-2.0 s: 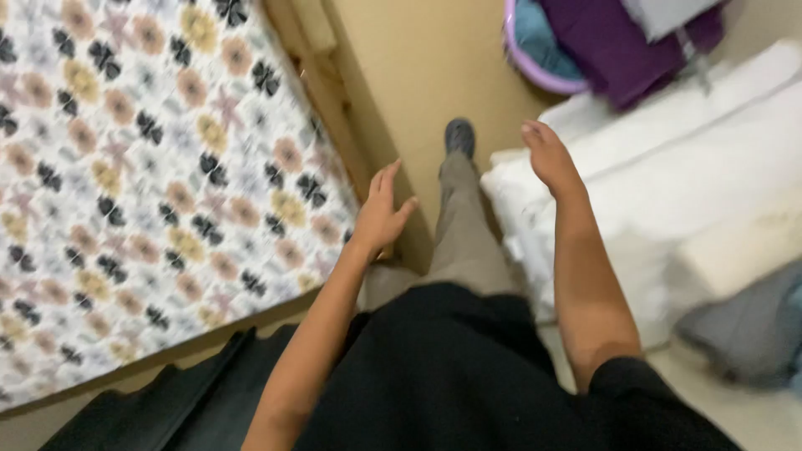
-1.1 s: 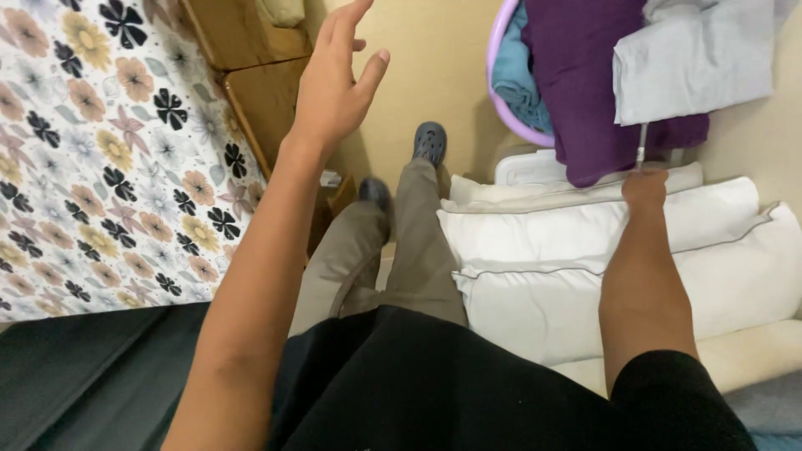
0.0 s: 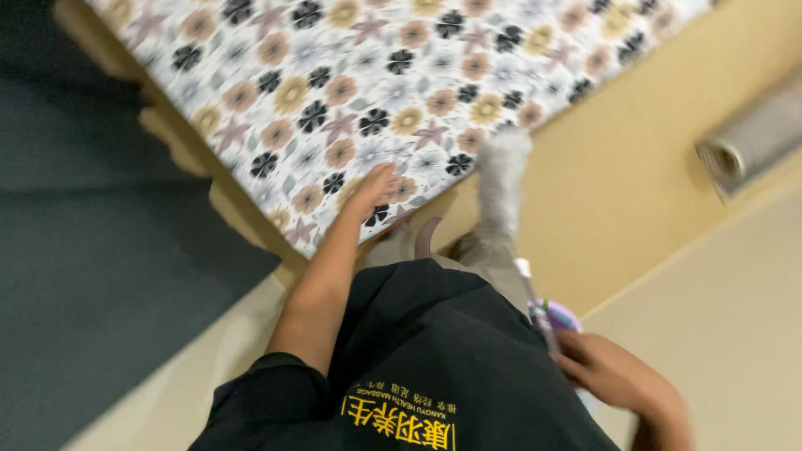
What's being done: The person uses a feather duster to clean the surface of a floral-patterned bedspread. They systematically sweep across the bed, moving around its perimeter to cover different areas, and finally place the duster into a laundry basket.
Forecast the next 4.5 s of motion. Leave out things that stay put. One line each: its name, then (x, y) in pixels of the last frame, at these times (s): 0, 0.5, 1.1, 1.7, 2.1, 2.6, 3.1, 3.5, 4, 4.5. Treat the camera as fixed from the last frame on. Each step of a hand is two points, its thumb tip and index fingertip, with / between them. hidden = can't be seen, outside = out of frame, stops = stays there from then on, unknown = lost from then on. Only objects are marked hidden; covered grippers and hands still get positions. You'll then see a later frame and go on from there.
gray feather duster: (501, 223) (489, 141) (394, 159) (351, 235) outside (435, 243) outside outside outside (434, 57)
left hand: (394, 166)/(393, 166) (453, 129)/(465, 122) (375, 269)/(367, 266) (345, 234)/(348, 226) (478, 170)/(446, 158) (425, 234)/(415, 234) (498, 133)/(471, 120) (528, 91)/(486, 87) (516, 121)/(484, 105) (433, 150)/(396, 147)
right hand: (552, 357)/(560, 363) (596, 221)/(585, 216) (459, 204)/(456, 205) (473, 207)/(472, 201) (706, 61)/(693, 72) (527, 209)/(528, 208) (620, 97)/(622, 118) (620, 103)/(621, 102) outside (569, 54)/(559, 62)

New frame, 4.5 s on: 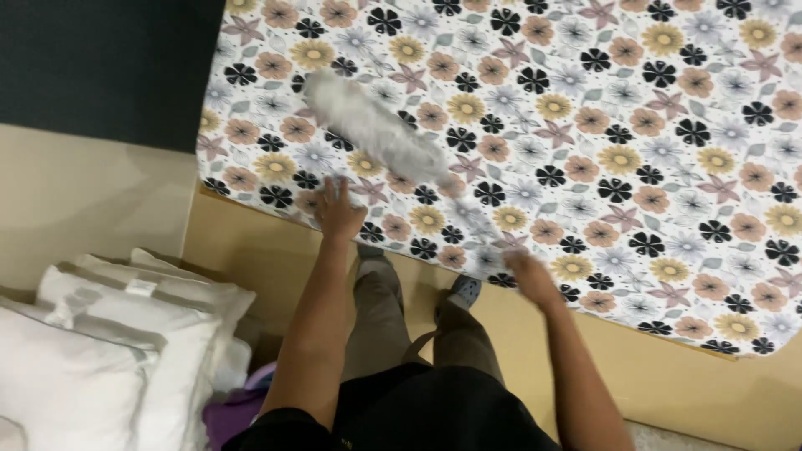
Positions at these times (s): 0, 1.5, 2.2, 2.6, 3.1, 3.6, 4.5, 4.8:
gray feather duster: (416, 157) (265, 180) (690, 213) (311, 219) (703, 293) (692, 272) (542, 16) outside
left hand: (367, 213)/(346, 183) (225, 174)/(218, 173) (436, 226)/(428, 199) (270, 200)/(244, 203) (452, 235)/(435, 207) (498, 231)/(494, 190) (408, 112)/(381, 51) (407, 108)/(379, 54)
right hand: (512, 260)/(505, 257) (375, 234)/(369, 212) (549, 288)/(560, 277) (419, 290)/(420, 286) (574, 342)/(568, 343) (623, 358)/(615, 358) (540, 142)/(551, 132) (499, 56)/(493, 67)

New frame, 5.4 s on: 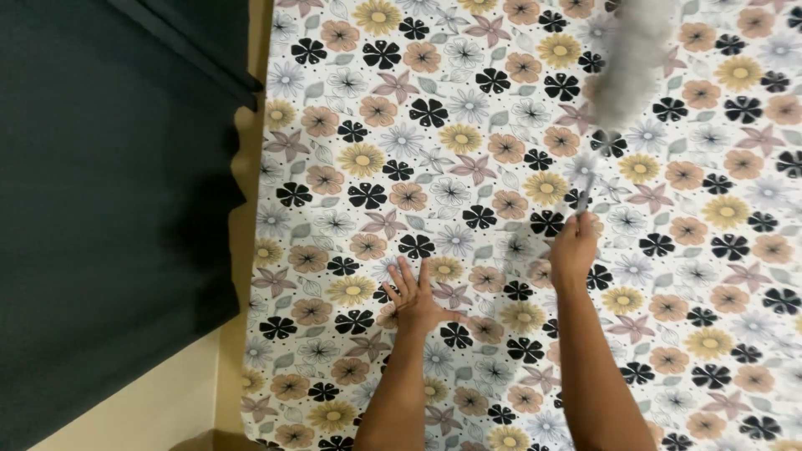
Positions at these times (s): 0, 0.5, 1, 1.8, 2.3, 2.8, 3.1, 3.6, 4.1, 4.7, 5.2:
gray feather duster: (620, 94) (331, 245) (380, 282) outside (395, 406) (567, 355) outside (708, 270) outside outside (757, 153)
left hand: (466, 320)/(421, 256) (451, 296)/(431, 260) (258, 450)/(253, 425) outside (369, 403)/(340, 390) (411, 404)/(380, 380) (541, 349)/(522, 320) (712, 289)/(679, 232) (715, 270)/(672, 209) (722, 264)/(665, 210) (715, 266)/(664, 210)
right hand: (554, 216)/(563, 206) (470, 317)/(457, 293) (435, 411)/(435, 383) outside outside outside outside (796, 398)/(779, 380) outside outside outside

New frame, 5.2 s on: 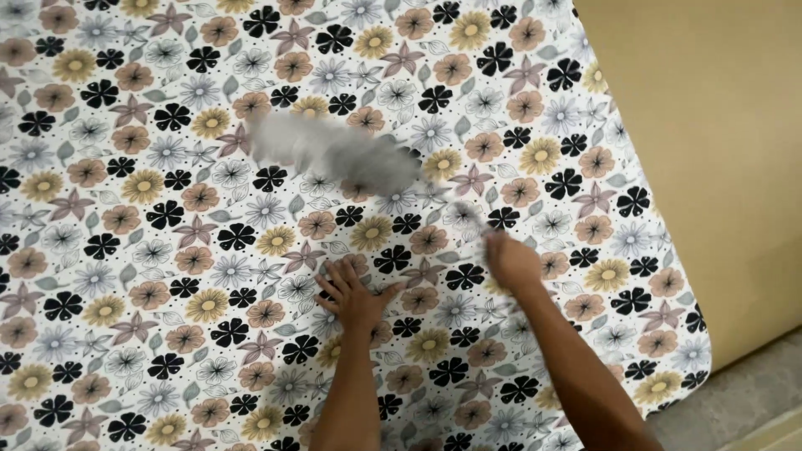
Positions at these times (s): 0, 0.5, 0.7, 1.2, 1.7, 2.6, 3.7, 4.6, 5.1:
gray feather duster: (382, 169) (681, 271) (391, 273) (561, 279) (187, 302) (36, 182) (280, 245) outside (462, 403)
left hand: (402, 287)/(342, 258) (397, 289)/(337, 257) (365, 278)/(332, 260) (202, 413)/(179, 399) (151, 393)/(115, 377) (182, 359)/(139, 355) (156, 400)/(113, 383) outside outside
right hand: (491, 237)/(496, 250) (573, 356)/(573, 350) (467, 399)/(463, 387) (449, 364)/(458, 356) (305, 406)/(301, 382) (165, 284)/(166, 257) (262, 331)/(277, 312) outside outside

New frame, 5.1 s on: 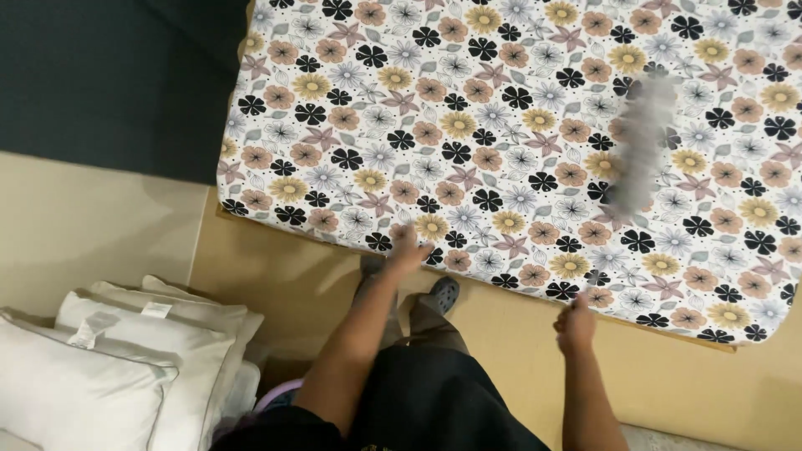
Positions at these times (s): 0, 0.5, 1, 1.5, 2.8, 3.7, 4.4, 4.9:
gray feather duster: (630, 188) (307, 252) (489, 140) (257, 226) (452, 284) (701, 309) (673, 315) outside
left hand: (429, 243)/(410, 222) (299, 224)/(302, 234) (254, 232)/(241, 230) (265, 218)/(234, 216) (459, 307)/(445, 277) (622, 350)/(606, 305) (667, 339)/(629, 308) (720, 329)/(679, 295)
right hand: (577, 291)/(568, 303) (410, 323)/(417, 324) (417, 267)/(419, 268) (351, 290)/(366, 295) (542, 385)/(541, 379) (708, 427)/(701, 412) (774, 402)/(762, 388) outside

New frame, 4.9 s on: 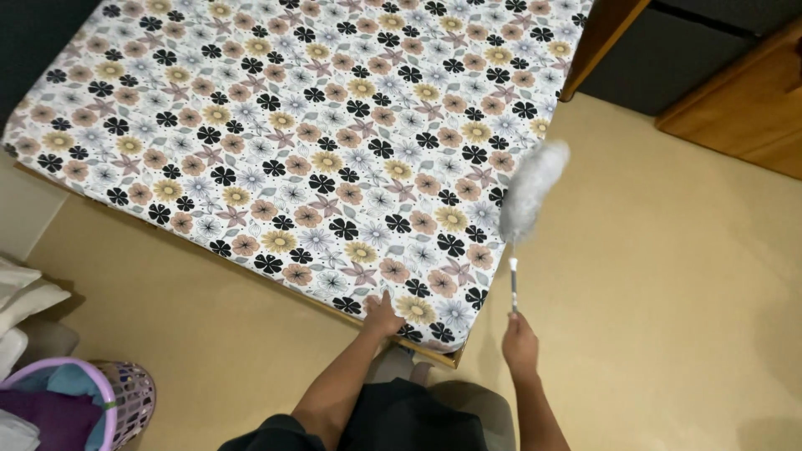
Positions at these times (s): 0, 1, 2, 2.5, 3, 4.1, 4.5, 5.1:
gray feather duster: (520, 219) (492, 231) (508, 72) outside outside outside (519, 83) outside
left hand: (409, 323)/(385, 289) (491, 295)/(450, 284) (522, 99)/(502, 106) (539, 31)/(507, 53) outside/(510, 23) outside/(510, 22) (520, 79)/(503, 99) (547, 70)/(516, 76)
right hand: (513, 319)/(511, 315) (584, 289)/(574, 289) (602, 90)/(595, 92) outside outside outside (619, 55)/(628, 61) outside

